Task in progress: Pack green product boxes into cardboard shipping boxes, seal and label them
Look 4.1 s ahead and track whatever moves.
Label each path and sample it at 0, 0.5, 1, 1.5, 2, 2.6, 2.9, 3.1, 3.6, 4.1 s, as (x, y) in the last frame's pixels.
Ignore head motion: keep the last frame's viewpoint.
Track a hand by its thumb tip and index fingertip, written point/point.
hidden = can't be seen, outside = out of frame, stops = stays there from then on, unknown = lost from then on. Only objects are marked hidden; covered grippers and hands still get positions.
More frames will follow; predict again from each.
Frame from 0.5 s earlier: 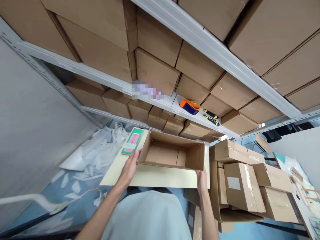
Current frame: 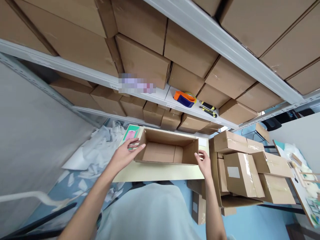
long cardboard shipping box: (167, 147) (164, 149) (171, 149) (97, 226) hidden hidden hidden hidden hidden hidden
right hand: (197, 153)/(197, 152) (202, 154)/(200, 157) (203, 154)/(203, 157) (163, 170)/(167, 168) outside unknown

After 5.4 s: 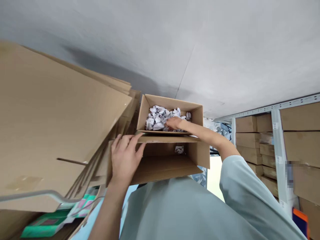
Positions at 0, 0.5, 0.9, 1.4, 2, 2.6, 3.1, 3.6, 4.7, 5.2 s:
long cardboard shipping box: (161, 158) (163, 148) (161, 145) (164, 149) (167, 150) (166, 147) (164, 146) (165, 146) (228, 200) (232, 199)
crumpled paper wad: (179, 149) (179, 149) (179, 149) (179, 149) (179, 149) (179, 149) (179, 149) (180, 149) (220, 212) (223, 215)
crumpled paper wad: hidden (185, 122) (178, 147) (153, 152) (153, 152) (153, 152) (153, 152) (154, 156) (227, 204) (240, 207)
crumpled paper wad: hidden hidden hidden hidden hidden hidden (176, 155) (167, 158) (255, 235) (263, 234)
left hand: (143, 141)/(143, 133) (145, 140)/(145, 132) (146, 140)/(145, 131) (143, 140)/(143, 131) (141, 140)/(143, 131) (140, 142)/(143, 133) (118, 157)/(116, 138) (118, 171)/(110, 157) (250, 207)/(247, 195) (259, 209)/(252, 198)

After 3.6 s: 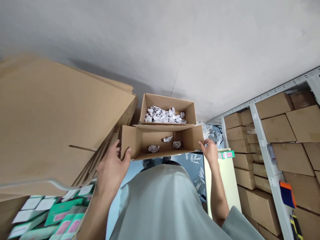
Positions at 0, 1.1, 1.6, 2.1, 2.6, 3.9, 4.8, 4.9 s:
long cardboard shipping box: (162, 141) (227, 187) (231, 188) (241, 198) (234, 193) stops
green and pink product box: (226, 155) (226, 155) (226, 155) (226, 155) (226, 153) (265, 201) (236, 198) (234, 198)
crumpled paper wad: (177, 144) (221, 201) (224, 208) (228, 210) stops
crumpled paper wad: (154, 149) (223, 185) (236, 189) (237, 184) hidden (267, 201) stops
crumpled paper wad: (167, 139) (246, 200) (256, 206) (257, 194) hidden hidden hidden hidden
left hand: (127, 148)/(119, 139) (241, 177)/(239, 170) (251, 184)/(245, 177) (248, 169)/(244, 167) (230, 154)/(228, 151) (275, 197)/(279, 195) (237, 191)/(241, 195) (235, 191)/(239, 195)
right hand: (201, 141)/(202, 143) outside outside (282, 226)/(277, 228) (247, 157)/(247, 154) (289, 235)/(294, 221) (244, 217)/(244, 210) (242, 214)/(241, 208)

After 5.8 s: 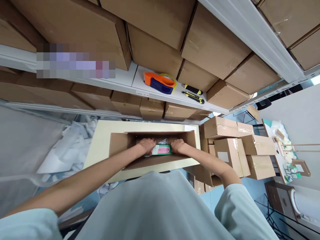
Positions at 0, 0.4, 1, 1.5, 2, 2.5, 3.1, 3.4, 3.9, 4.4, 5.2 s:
long cardboard shipping box: (155, 148) (158, 148) (152, 152) outside hidden hidden hidden hidden hidden hidden hidden
green and pink product box: (159, 149) (160, 151) (156, 156) outside hidden hidden hidden hidden hidden hidden hidden
crumpled paper wad: (175, 149) (175, 149) (172, 148) (122, 179) outside outside outside stops
crumpled paper wad: (144, 154) (144, 154) (137, 162) outside hidden outside outside stops
crumpled paper wad: (162, 141) (162, 141) (158, 144) (57, 226) outside outside outside stops
left hand: (149, 153)/(155, 145) (131, 146)/(129, 137) (96, 169)/(85, 161) unknown
right hand: (172, 151)/(171, 146) (194, 144)/(195, 144) (191, 143)/(191, 147) (111, 193)/(124, 188) unknown

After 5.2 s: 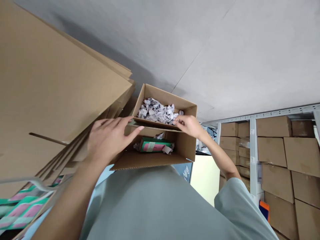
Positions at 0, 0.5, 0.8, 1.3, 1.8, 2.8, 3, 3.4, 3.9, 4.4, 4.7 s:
long cardboard shipping box: (154, 146) (154, 144) (153, 144) (152, 147) (149, 151) (180, 171) (209, 192) (232, 218) (239, 221) (238, 213) (229, 208)
green and pink product box: (157, 146) (155, 145) (155, 146) (156, 146) (157, 148) (172, 162) (190, 178) (205, 202) (211, 206) (212, 201) (213, 201)
crumpled paper wad: (137, 147) (137, 147) (137, 147) (137, 147) (137, 148) (153, 158) (176, 168) (198, 185) (207, 188) (207, 184) (207, 184)
crumpled paper wad: (160, 136) (160, 136) (160, 136) (160, 136) (159, 138) (176, 153) (195, 170) (211, 199) (215, 204) (215, 200) (216, 200)
crumpled paper wad: (167, 150) (167, 150) (167, 150) (167, 150) (167, 152) (181, 170) (196, 189) (209, 217) (213, 223) (214, 217) (215, 216)
crumpled paper wad: hidden hidden hidden (177, 128) (151, 151) (164, 163) (185, 176) (204, 197) (212, 200) (212, 196) (213, 196)
left hand: (140, 126)/(133, 119) (139, 124)/(133, 116) (138, 125)/(135, 115) (138, 128)/(134, 115) (115, 142)/(107, 123) (148, 171)/(141, 171) (193, 183)/(186, 181) (227, 200)/(222, 194) (238, 200)/(234, 195) (239, 194)/(235, 184) (239, 198)/(237, 183)
right hand: (174, 122)/(173, 124) (166, 119)/(171, 115) (171, 118)/(172, 115) (175, 137)/(177, 132) (169, 152)/(171, 148) (213, 185)/(211, 194) (230, 217)/(224, 224) outside outside outside outside

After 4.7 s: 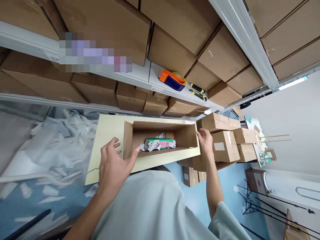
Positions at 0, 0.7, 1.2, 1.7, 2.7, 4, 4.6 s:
left hand: (138, 147)/(118, 136) (139, 152)/(136, 139) (150, 148)/(141, 138) (140, 139)/(138, 135) (146, 135)/(138, 127) (154, 133)/(132, 122) unknown
right hand: (197, 131)/(199, 130) (185, 119)/(186, 120) (189, 128)/(185, 118) (178, 130)/(181, 119) (186, 138)/(184, 134) (180, 129)/(180, 126) (188, 133)/(184, 129)

